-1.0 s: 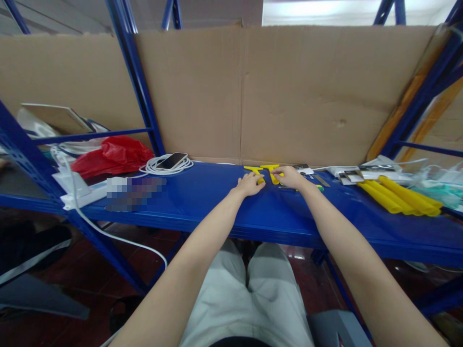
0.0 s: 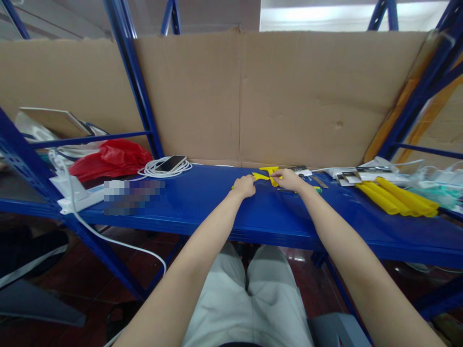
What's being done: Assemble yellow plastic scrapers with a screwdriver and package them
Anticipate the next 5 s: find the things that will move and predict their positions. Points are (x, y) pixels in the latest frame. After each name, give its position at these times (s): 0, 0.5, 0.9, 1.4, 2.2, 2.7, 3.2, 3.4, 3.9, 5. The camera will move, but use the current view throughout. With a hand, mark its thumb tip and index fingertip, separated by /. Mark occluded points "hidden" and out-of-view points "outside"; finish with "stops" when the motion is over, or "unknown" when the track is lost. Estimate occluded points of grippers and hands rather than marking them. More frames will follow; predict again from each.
yellow T-shaped scraper handle: (250, 181) (236, 185) stops
green and yellow screwdriver: (305, 190) (305, 190) (305, 190) (305, 190) (304, 190) (306, 191) (318, 191) stops
left hand: (252, 186)/(257, 181) (245, 181)/(245, 176) (250, 187)/(254, 182) (251, 188)/(257, 183) (252, 188)/(257, 183) (252, 187)/(256, 179) (249, 186)/(247, 179) stops
right hand: (275, 177)/(268, 177) (275, 177)/(268, 177) (274, 179)/(267, 178) (300, 184)/(298, 185) (300, 185)/(298, 190) (297, 189)/(298, 191) (318, 176)/(321, 174) (325, 175)/(328, 171) (314, 178)/(325, 179) (321, 184)/(327, 181)

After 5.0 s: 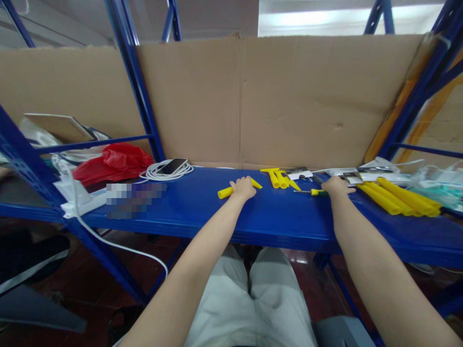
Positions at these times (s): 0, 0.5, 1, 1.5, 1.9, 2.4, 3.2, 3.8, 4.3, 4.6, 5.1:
yellow T-shaped scraper handle: (237, 189) (237, 189) (237, 189) (237, 189) (237, 189) (245, 185) (246, 184) (249, 185) (251, 189) stops
metal scraper blade: hidden hidden hidden (323, 173) (322, 169) (276, 167) (270, 174) (273, 176) (276, 182) (280, 186) (283, 183)
left hand: (251, 188)/(250, 181) (251, 188)/(250, 181) (251, 188)/(250, 181) (252, 188)/(251, 181) (250, 188)/(252, 181) (255, 185)/(259, 177) (257, 182)/(262, 174) (260, 184)/(269, 173) (267, 187)/(274, 179) (270, 189)/(279, 181) (270, 187)/(281, 178)
right hand: (322, 185)/(328, 182) (323, 184)/(328, 180) (327, 181)/(331, 178) (333, 176)/(334, 178) (329, 170)/(328, 172) (282, 166)/(280, 169) (272, 182)/(273, 184) (272, 187)/(274, 186) (276, 182)/(276, 182) (278, 177)/(278, 179) (277, 174)/(280, 176)

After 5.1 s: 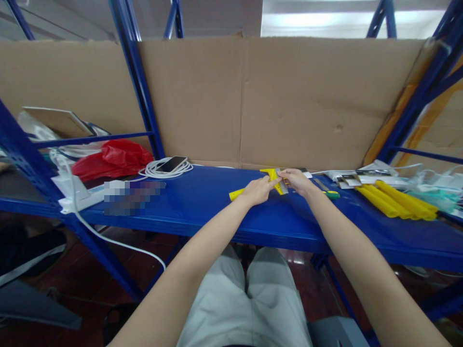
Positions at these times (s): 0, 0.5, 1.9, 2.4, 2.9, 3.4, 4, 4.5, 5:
yellow plastic clamp plate: (293, 186) (293, 186) (293, 186) (292, 182) (295, 178) (289, 177) (283, 170) (274, 181) (274, 182)
left hand: (269, 188)/(281, 178) (268, 188)/(280, 182) (270, 185)/(277, 178) (269, 185)/(276, 179) (269, 186)/(276, 180) (269, 186)/(276, 179) (268, 187)/(273, 171) (268, 187)/(272, 166) (268, 187)/(270, 167)
right hand: (276, 174)/(279, 176) (273, 174)/(281, 177) (295, 184)/(297, 186) (293, 186)/(293, 183) (300, 173)/(300, 176) (294, 173)/(291, 173) (282, 168)/(285, 171) (268, 175)/(277, 180) (269, 179)/(280, 181)

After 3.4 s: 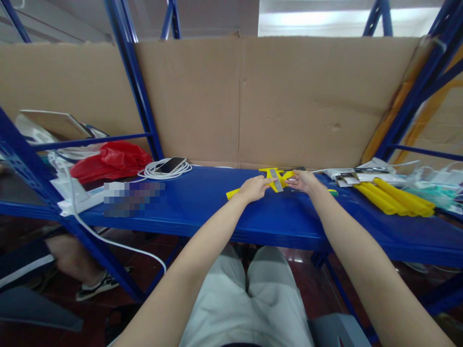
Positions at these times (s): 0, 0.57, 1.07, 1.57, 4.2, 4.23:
yellow plastic clamp plate: (288, 176) (282, 170) (273, 180) (273, 181) (276, 186) (276, 186)
left hand: (268, 185)/(275, 179) (267, 186)/(272, 170) (267, 186)/(270, 165) (267, 186)/(269, 166) (270, 191)/(276, 183) (270, 191)/(276, 184)
right hand: (293, 172)/(290, 172) (280, 167)/(284, 170) (267, 174)/(275, 179) (268, 179)/(279, 180) (301, 183)/(300, 184) (301, 183)/(300, 184)

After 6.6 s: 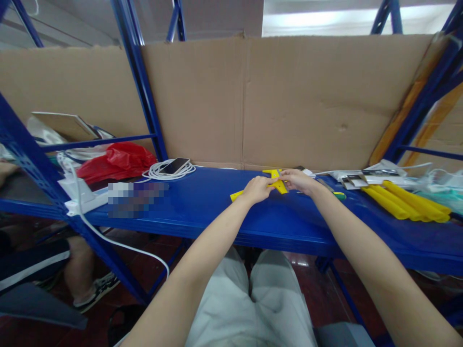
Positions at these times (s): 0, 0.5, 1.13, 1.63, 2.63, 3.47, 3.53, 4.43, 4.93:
yellow T-shaped scraper handle: (256, 191) (255, 192) (260, 177) (257, 188) (256, 196) stops
yellow plastic clamp plate: (280, 185) (278, 186) (273, 163) hidden hidden hidden hidden hidden hidden
small metal screw: hidden hidden hidden hidden hidden (286, 172) (280, 173) (293, 197) (293, 197)
left hand: (274, 187)/(277, 180) (271, 190)/(275, 176) (265, 174)/(269, 159) (268, 177)/(268, 174) (269, 187)/(272, 184) (269, 185)/(271, 182) (270, 185)/(271, 182) (264, 183)/(264, 181) (265, 184)/(265, 181)
right hand: (276, 179)/(277, 177) (275, 182)/(276, 180) (317, 181)/(312, 179) unknown

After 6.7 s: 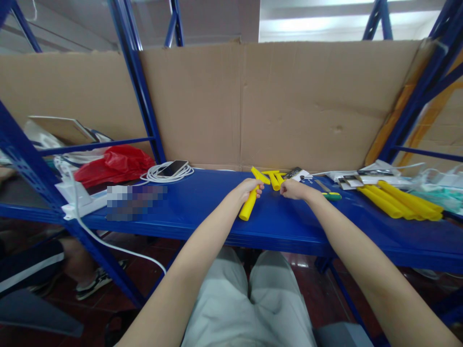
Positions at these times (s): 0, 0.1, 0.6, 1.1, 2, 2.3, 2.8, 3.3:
small metal screw: (281, 194) (279, 191) (272, 182) (272, 181) (272, 180) (271, 181) (267, 179) hidden
right hand: (286, 193)/(281, 196) (283, 192)/(278, 194) (271, 184)/(272, 181) (272, 182)/(273, 180) (274, 181)/(273, 183) (275, 181)/(273, 184) (273, 181)/(265, 181) (274, 185)/(266, 186)

